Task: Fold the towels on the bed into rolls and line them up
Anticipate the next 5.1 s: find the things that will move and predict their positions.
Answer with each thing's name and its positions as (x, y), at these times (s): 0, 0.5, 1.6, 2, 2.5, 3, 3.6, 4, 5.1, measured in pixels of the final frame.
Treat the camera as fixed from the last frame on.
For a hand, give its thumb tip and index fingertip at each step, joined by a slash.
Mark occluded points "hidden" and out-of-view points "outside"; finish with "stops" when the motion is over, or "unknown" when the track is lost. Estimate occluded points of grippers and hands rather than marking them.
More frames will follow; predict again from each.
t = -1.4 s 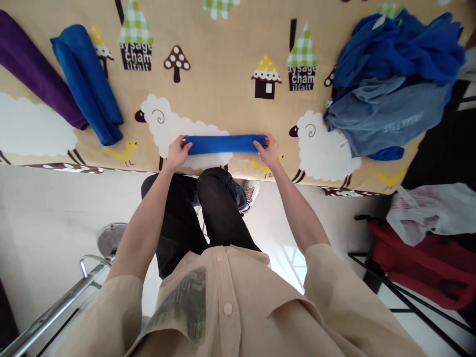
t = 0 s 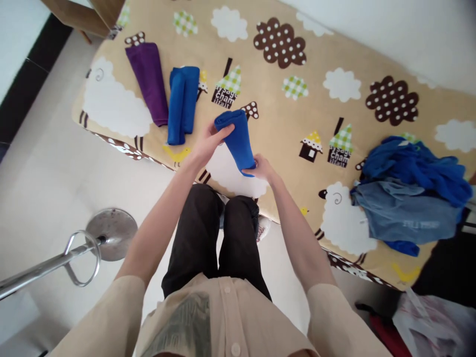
blue towel: (238, 142) (202, 122) (202, 107) stops
gray-blue towel with lettering: (408, 212) (408, 212) (408, 212) (408, 212) (407, 207) (383, 215) (311, 247) (310, 267) (273, 312)
left hand: (228, 125)/(225, 123) (193, 114)/(188, 106) (197, 157)/(190, 130) (222, 204)/(226, 193) (235, 200)/(235, 192) (233, 201)/(232, 191) (241, 271)/(246, 273) (246, 315)/(243, 311) unknown
right hand: (244, 171)/(246, 164) (198, 148)/(202, 144) (230, 167)/(250, 149) (355, 212)/(372, 211) (384, 196)/(391, 193) (294, 212)/(291, 206) (261, 285)/(269, 268) (253, 305)/(247, 302) (342, 356)/(335, 337)

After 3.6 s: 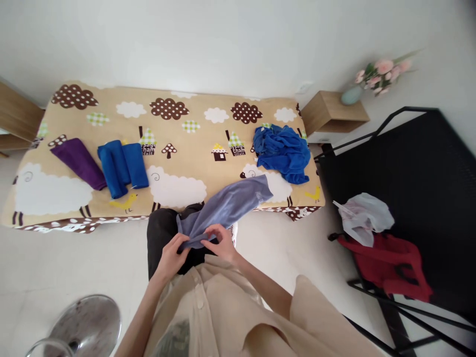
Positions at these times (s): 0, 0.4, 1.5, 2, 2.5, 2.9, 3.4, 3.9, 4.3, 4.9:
gray-blue towel with lettering: (225, 207) (220, 218) (202, 256) (169, 239) (196, 232) (200, 169) (203, 163) (208, 179) stops
left hand: (186, 244)/(191, 244) (188, 259)/(185, 258) (122, 269)/(125, 270) unknown
right hand: (200, 243)/(204, 232) (193, 253)/(191, 256) (266, 255)/(257, 247) (287, 263)/(277, 258) (294, 227)/(294, 228) (297, 158)/(300, 153) (266, 185)/(266, 183) (264, 202)/(262, 202) (204, 191)/(204, 183) (239, 179)/(243, 172)

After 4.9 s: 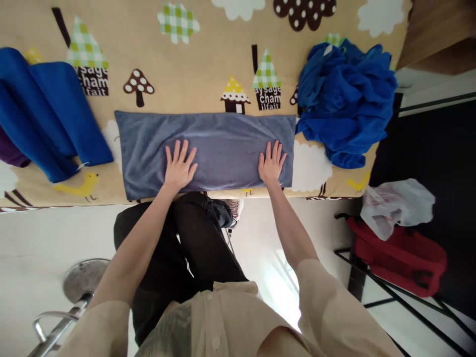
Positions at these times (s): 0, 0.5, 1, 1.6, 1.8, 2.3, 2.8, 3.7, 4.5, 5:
left hand: (199, 166)/(200, 150) (154, 160)/(145, 146) (142, 115)/(132, 116) (192, 143)/(191, 127) (197, 140)/(194, 125) (157, 151)/(150, 133) (131, 185)/(122, 175) (142, 192)/(134, 177) (227, 196)/(224, 195) (220, 188)/(217, 197)
right hand: (261, 154)/(268, 142) (274, 162)/(282, 151) (283, 125)/(284, 115) (229, 137)/(229, 122) (224, 140)/(223, 124) (265, 152)/(273, 136) (278, 176)/(282, 162) (196, 176)/(188, 163) (211, 113)/(212, 112) unknown

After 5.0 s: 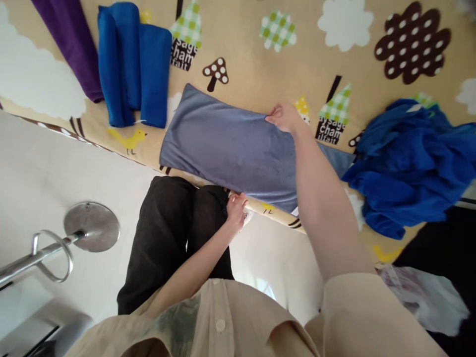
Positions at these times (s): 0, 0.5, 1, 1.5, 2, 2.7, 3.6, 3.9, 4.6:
gray-blue towel with lettering: (245, 154) (260, 149) hidden hidden (280, 177) (258, 125) (245, 145) (244, 145) (248, 139)
left hand: (246, 192)/(239, 199) (205, 150)/(201, 147) unknown

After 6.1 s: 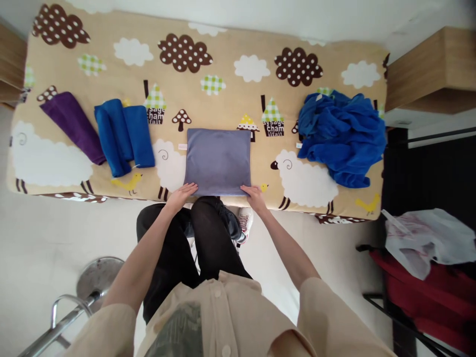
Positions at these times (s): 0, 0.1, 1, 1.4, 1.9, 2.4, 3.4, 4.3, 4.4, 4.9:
gray-blue towel with lettering: (218, 162) (218, 160) (218, 164) (218, 164) (219, 167) (219, 168) (219, 175) stops
left hand: (188, 195)/(199, 189) (186, 191)/(194, 185) (185, 187)/(185, 185) (192, 194)/(201, 184) (185, 196)/(196, 188) (186, 185)/(187, 183) (186, 193)/(194, 184) (193, 193)/(199, 178) (191, 190)/(198, 176) (183, 171)/(182, 165)
right hand: (249, 195)/(239, 188) (248, 192)/(242, 186) (248, 183)/(249, 185) (243, 193)/(238, 185) (250, 193)/(243, 185) (249, 182)/(251, 186) (247, 192)/(244, 184) (235, 192)/(229, 182) (237, 189)/(231, 178) (242, 171)/(247, 168)

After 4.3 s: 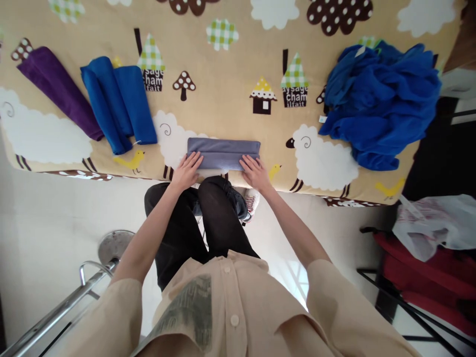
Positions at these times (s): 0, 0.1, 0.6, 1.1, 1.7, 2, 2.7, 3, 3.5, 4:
gray-blue towel with lettering: (223, 155) (223, 154) (224, 151) (223, 149) (202, 138) (140, 126) (123, 125) stops
left hand: (199, 173)/(205, 157) (197, 170)/(204, 154) (187, 149)/(186, 142) (194, 152)/(196, 160) (180, 128)/(175, 124) (103, 134)/(90, 112) (65, 135)/(29, 120) (170, 207)/(161, 187) unknown
right hand: (244, 172)/(238, 162) (246, 169)/(239, 157) (253, 150)/(258, 146) (252, 152)/(249, 141) (223, 160)/(223, 156) (157, 161)/(157, 154) (164, 166)/(167, 153) (268, 154)/(271, 148) (361, 148)/(369, 138) (317, 156)/(304, 153)

